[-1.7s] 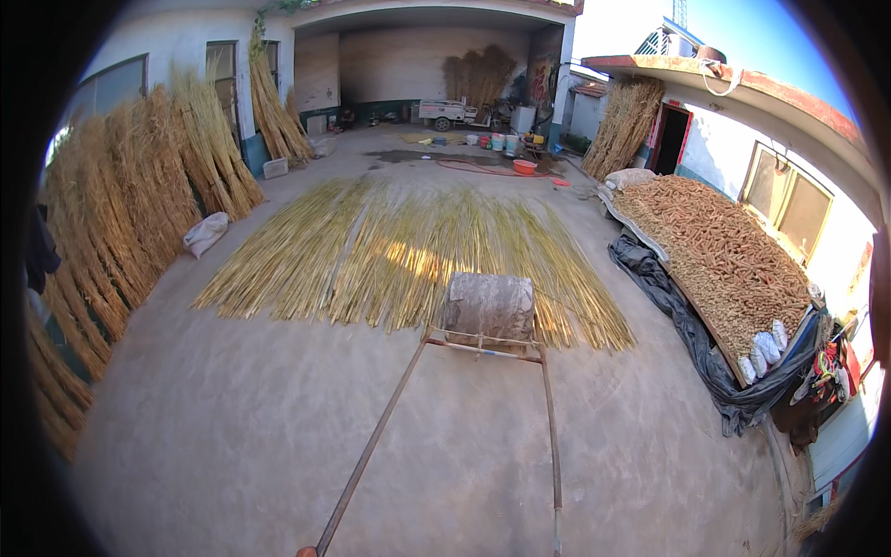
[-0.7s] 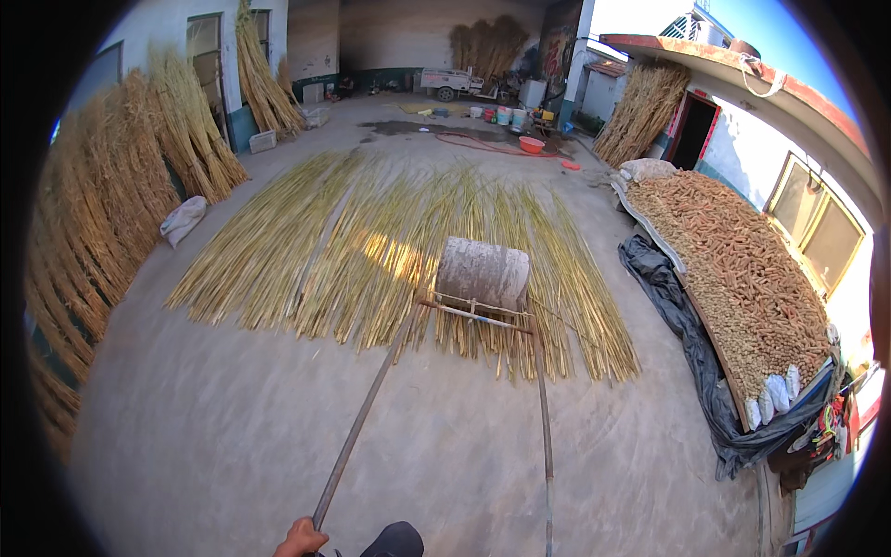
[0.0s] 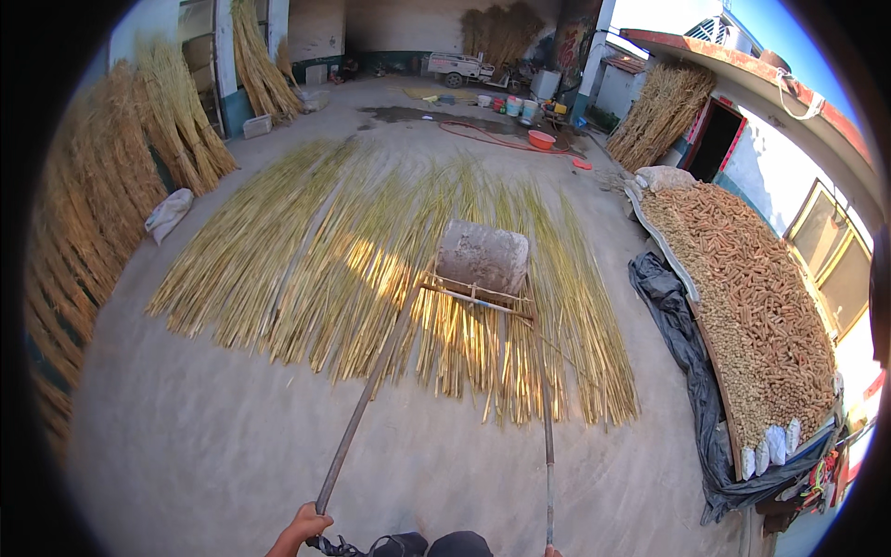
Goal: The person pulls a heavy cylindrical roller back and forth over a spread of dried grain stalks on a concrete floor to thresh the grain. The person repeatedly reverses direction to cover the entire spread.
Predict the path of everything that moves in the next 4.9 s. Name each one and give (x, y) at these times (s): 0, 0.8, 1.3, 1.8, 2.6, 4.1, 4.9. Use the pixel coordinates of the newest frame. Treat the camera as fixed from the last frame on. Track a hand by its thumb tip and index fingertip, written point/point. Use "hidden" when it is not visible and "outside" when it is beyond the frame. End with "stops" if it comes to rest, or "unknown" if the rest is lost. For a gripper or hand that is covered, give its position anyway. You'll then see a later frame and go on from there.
stone roller with long metal handle frame: (482, 260) (503, 206) (502, 185) (507, 170) (507, 152) (502, 139) (515, 124)
left hand: (329, 520)/(323, 522) (404, 434)/(394, 437) (419, 379)/(410, 384) (445, 326)/(436, 333) (444, 274)/(436, 278) (443, 243)/(435, 249) (463, 196)/(455, 199)
right hand: (551, 542)/(553, 547) (592, 451)/(594, 458) (599, 393)/(599, 400) (602, 342)/(603, 354) (587, 314)/(587, 322) (575, 262)/(577, 266) (577, 222)/(581, 227)

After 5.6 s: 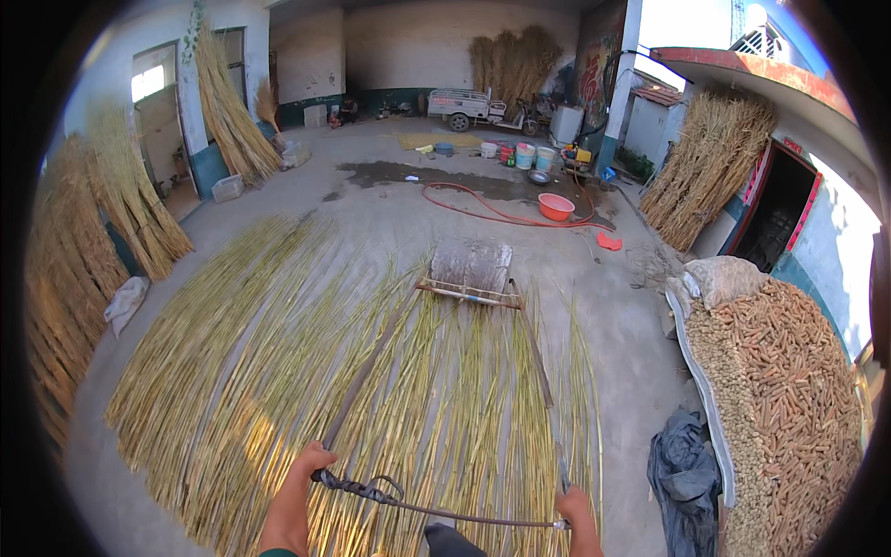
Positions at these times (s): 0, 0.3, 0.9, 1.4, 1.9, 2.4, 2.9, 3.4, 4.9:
stone roller with long metal handle frame: (469, 269) (455, 288) (422, 329) (428, 383) (413, 469) outside outside outside hidden
left hand: (336, 457)/(324, 456) (321, 481)/(310, 480) (311, 528)/(305, 526) outside outside outside unknown
right hand: (559, 491)/(568, 494) (550, 518)/(559, 519) outside outside outside outside unknown

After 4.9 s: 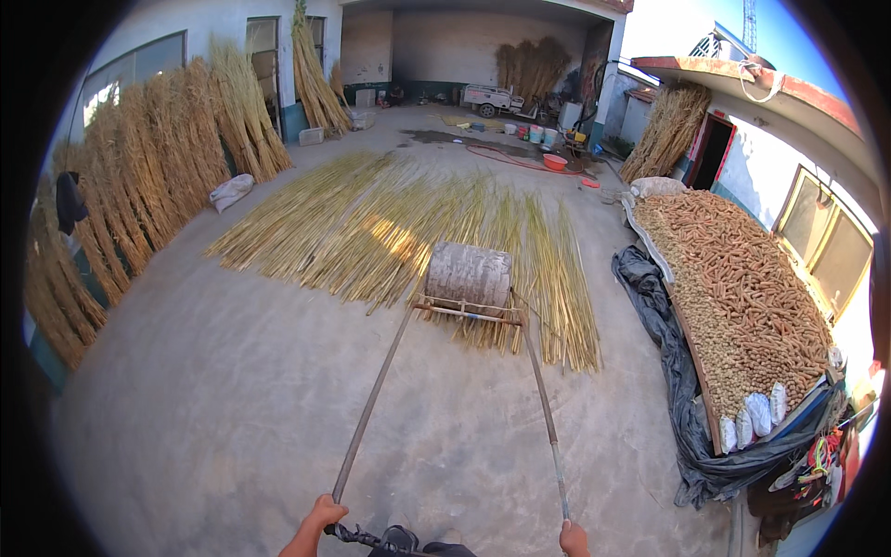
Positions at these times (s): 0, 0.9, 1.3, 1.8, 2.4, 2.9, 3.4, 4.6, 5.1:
stone roller with long metal handle frame: (468, 278) (433, 336) (430, 361) (412, 386) (388, 440) (378, 448) (397, 398) (466, 295) (484, 256)
left hand: (344, 510)/(335, 513) outside outside outside outside outside outside (288, 510)/(286, 503) (335, 464)/(327, 464)
right hand: (566, 523)/(567, 528) outside outside outside outside outside outside outside (541, 530)/(546, 537)

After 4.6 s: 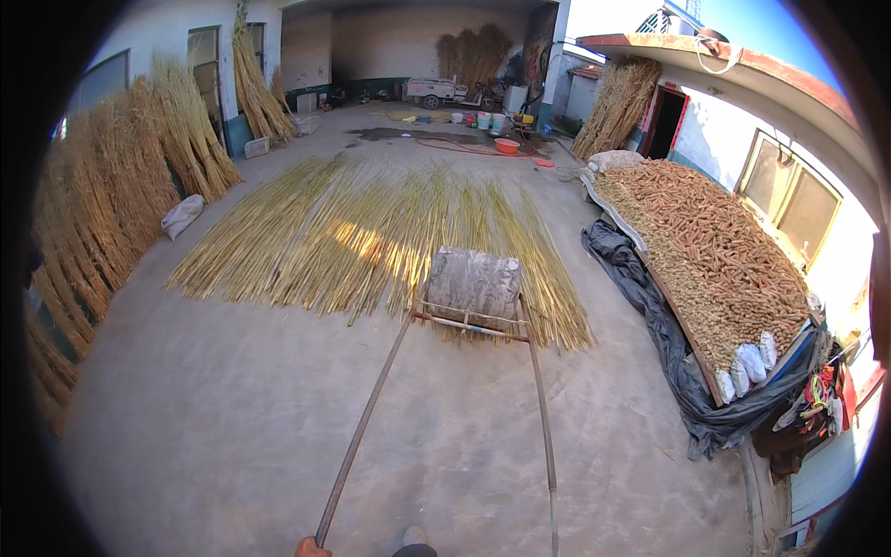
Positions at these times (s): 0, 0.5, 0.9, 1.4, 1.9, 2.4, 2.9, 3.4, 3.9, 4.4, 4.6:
stone roller with long metal handle frame: (472, 288) (481, 246) (497, 225) (501, 205) (499, 186) (502, 175) (495, 170) (491, 162) (495, 157) (499, 151) (497, 149)
left hand: (325, 553)/(318, 545) (367, 494)/(357, 495) (404, 454)/(392, 457) (428, 406)/(417, 410) (441, 344)/(432, 349) (448, 307)/(439, 311) (446, 286)/(438, 291) (441, 270)/(434, 275) (452, 249)/(445, 253) (457, 229)/(448, 233) (459, 220)/(454, 225)
right hand: outside (587, 511)/(591, 517) (600, 456)/(603, 465) (606, 390)/(610, 401) (601, 338)/(605, 351) (594, 319)/(598, 329) (585, 301)/(588, 311) (577, 273)/(580, 283) (576, 271)/(581, 279) (569, 259)/(570, 266) (567, 256)/(570, 262)

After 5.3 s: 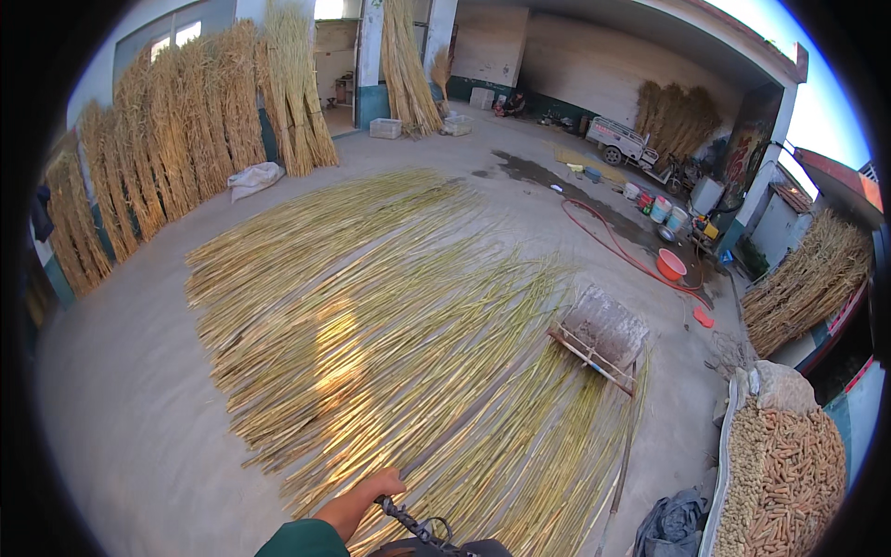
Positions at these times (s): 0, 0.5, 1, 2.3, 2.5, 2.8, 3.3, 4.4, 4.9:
stone roller with long metal handle frame: (603, 333) (605, 329) (621, 344) (611, 423) (602, 445) (581, 477) (522, 541) outside outside
left hand: (401, 487)/(395, 485) (405, 479)/(396, 477) (408, 496)/(397, 491) (365, 534)/(356, 527) (349, 550)/(339, 537) outside outside outside unknown

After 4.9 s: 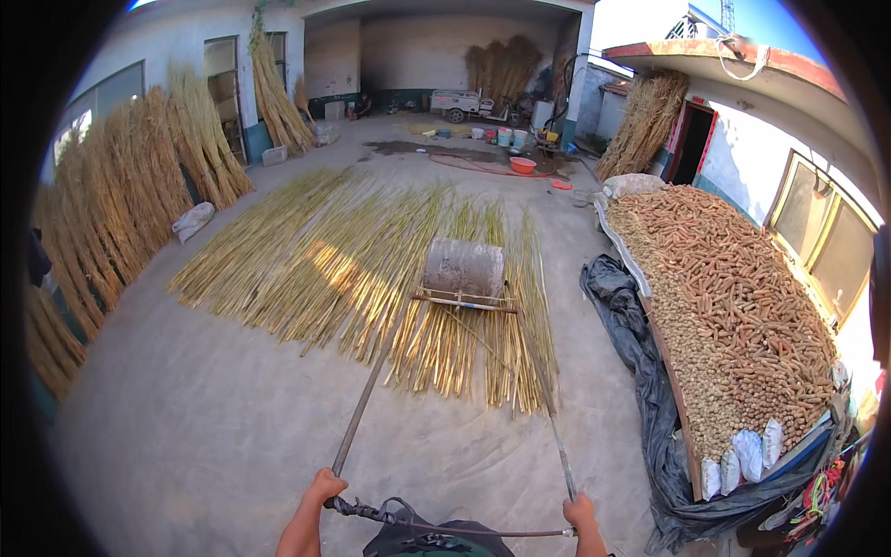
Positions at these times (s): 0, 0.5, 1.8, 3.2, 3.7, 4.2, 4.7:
stone roller with long metal handle frame: (464, 272) (442, 309) (393, 418) (373, 432) (375, 410) (383, 399) (424, 362)
left hand: (343, 484)/(334, 487) (319, 532)/(311, 532) outside outside outside/(209, 553) (215, 552)/(216, 545) (236, 546)/(234, 536)
right hand: (566, 502)/(574, 502) (550, 554)/outside outside outside outside outside outside

